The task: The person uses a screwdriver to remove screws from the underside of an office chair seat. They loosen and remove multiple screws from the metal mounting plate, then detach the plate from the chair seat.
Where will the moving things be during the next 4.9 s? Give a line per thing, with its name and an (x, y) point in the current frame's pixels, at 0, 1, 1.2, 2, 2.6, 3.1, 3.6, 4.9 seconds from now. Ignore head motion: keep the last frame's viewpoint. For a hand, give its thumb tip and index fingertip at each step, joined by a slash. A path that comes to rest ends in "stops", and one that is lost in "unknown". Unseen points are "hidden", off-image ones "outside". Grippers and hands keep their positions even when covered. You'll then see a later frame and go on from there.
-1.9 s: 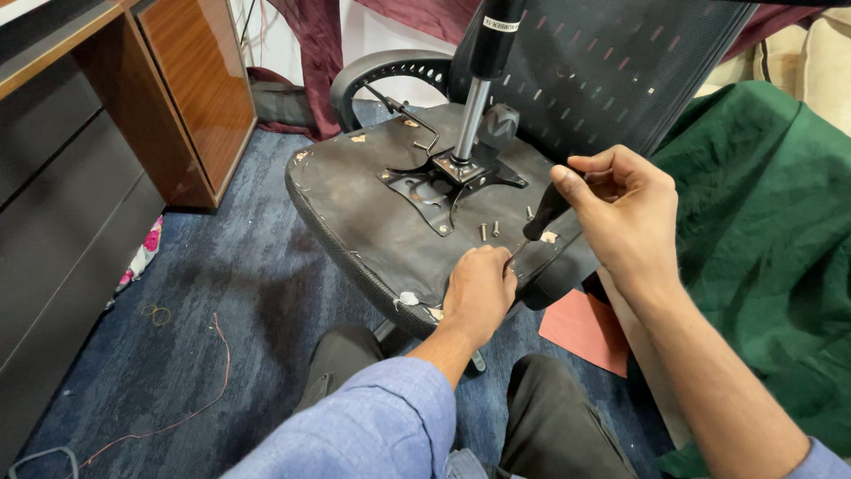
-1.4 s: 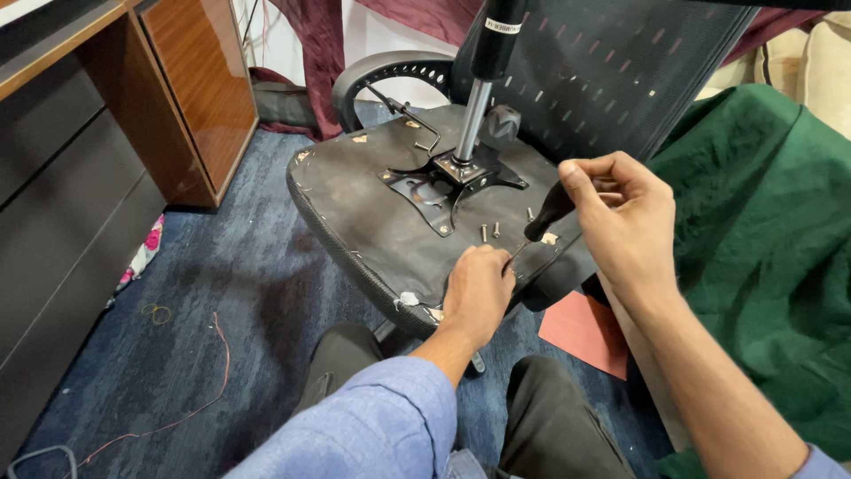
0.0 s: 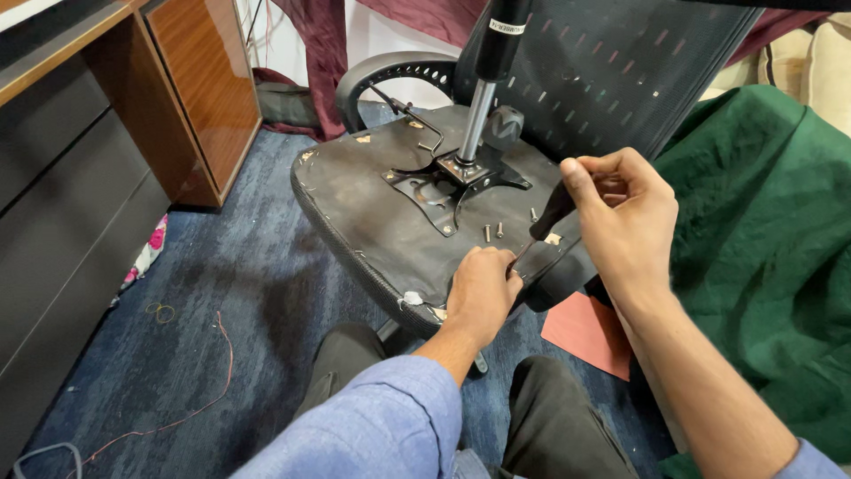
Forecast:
right hand: (569, 167)/(577, 173) (565, 177)/(582, 174) (569, 177)/(575, 162) (561, 172)/(574, 174) (561, 172)/(568, 167) (561, 173)/(563, 162) (556, 175)/(559, 163) (559, 175)/(573, 174)

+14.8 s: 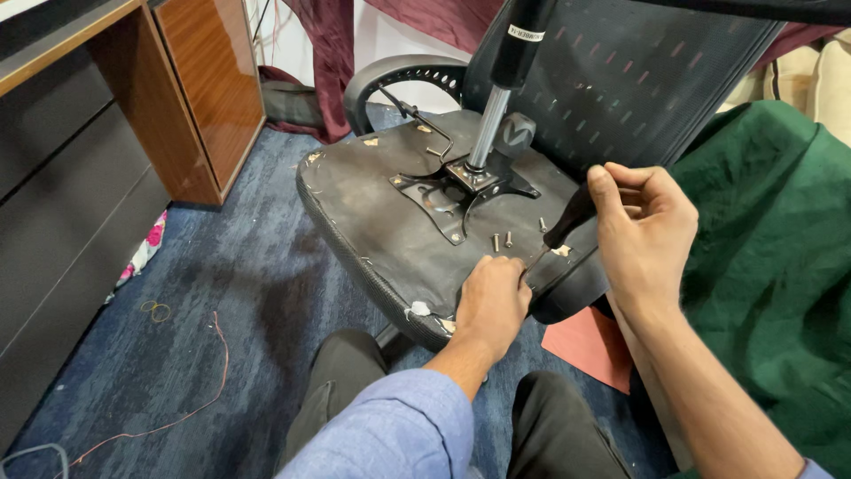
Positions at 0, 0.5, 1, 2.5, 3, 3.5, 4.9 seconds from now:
right hand: (596, 175)/(601, 178) (583, 184)/(592, 184) (579, 179)/(594, 182) (585, 177)/(590, 178) (578, 185)/(589, 180) (581, 188)/(584, 178) (578, 177)/(585, 180)

